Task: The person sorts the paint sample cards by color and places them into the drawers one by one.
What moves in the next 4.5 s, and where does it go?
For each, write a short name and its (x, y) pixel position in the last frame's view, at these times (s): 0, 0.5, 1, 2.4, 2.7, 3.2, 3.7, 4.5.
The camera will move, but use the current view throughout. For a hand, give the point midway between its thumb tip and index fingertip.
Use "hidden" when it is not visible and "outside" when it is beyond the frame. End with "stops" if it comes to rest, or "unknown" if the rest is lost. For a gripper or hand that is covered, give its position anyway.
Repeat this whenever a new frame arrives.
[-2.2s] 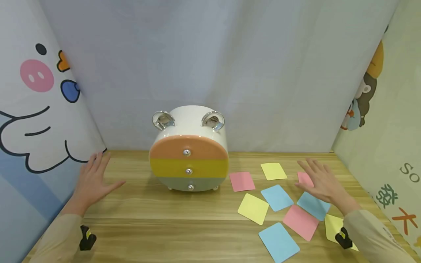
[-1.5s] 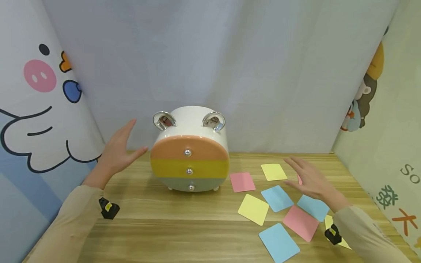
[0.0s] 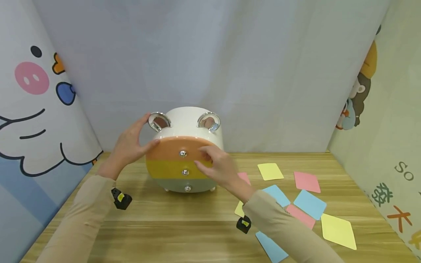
orange drawer: (184, 150) (184, 149) (183, 150) (181, 167) stops
yellow paint sample card: (239, 209) (239, 209) (239, 209) (239, 209) (239, 209) (239, 209) (239, 209) (249, 207)
right hand: (196, 156) (182, 153) (182, 153) (179, 174) (178, 178) (179, 179) (217, 181) (246, 202)

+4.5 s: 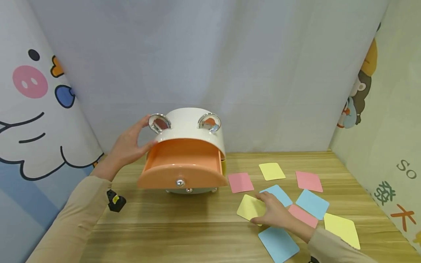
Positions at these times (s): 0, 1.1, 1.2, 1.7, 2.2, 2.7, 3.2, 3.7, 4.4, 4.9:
yellow paint sample card: (251, 208) (250, 205) (251, 202) (249, 182) (238, 157) (215, 154) (203, 155) (202, 163) stops
right hand: (247, 202) (249, 202) (250, 199) (249, 182) (239, 158) (218, 156) (207, 158) (206, 157) (247, 149) (264, 161)

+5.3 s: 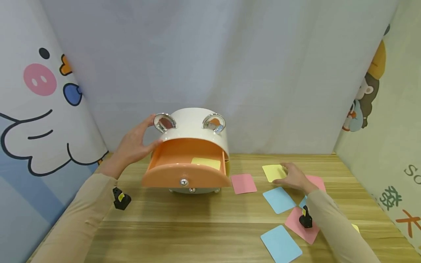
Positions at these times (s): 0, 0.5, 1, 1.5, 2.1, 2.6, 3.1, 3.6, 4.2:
yellow paint sample card: (274, 172) (273, 173) (272, 173) (274, 175) (275, 174) (269, 159) (257, 146) (233, 142) (198, 152)
right hand: (270, 170) (269, 169) (267, 169) (270, 174) (271, 172) (266, 160) (254, 146) (232, 141) (200, 150)

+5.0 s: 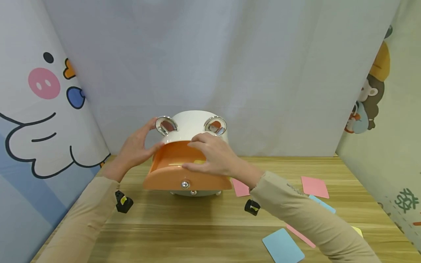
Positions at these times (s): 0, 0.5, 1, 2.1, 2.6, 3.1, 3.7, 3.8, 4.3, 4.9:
yellow paint sample card: (358, 232) (358, 232) (358, 232) (358, 232) (343, 235) (342, 236) (350, 247) (349, 242) (315, 190) (258, 159)
right hand: (185, 155) (187, 153) (230, 154) (328, 223) (335, 231) (337, 232) (342, 226) (342, 222) (317, 175) (265, 146)

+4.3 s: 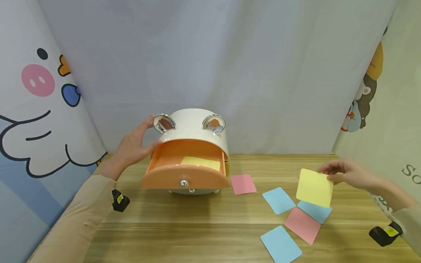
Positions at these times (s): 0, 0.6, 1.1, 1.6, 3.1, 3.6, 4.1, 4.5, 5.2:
yellow paint sample card: (314, 188) (259, 157) (224, 148) (199, 153) (182, 163) stops
right hand: (313, 172) (263, 144) (230, 136) (208, 142) (192, 145) (210, 145) (201, 176) (187, 186) (182, 181)

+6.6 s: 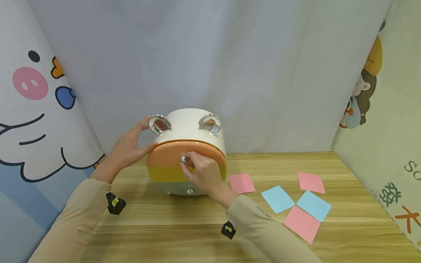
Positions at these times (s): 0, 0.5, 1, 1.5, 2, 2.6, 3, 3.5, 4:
yellow drawer: (180, 175) (180, 175) (180, 175) (185, 172) (186, 173) (186, 181) (185, 188) (184, 194) (184, 198)
right hand: (183, 159) (183, 156) (188, 166) (186, 175) (187, 175) (186, 186) (186, 196) (185, 206) (184, 211)

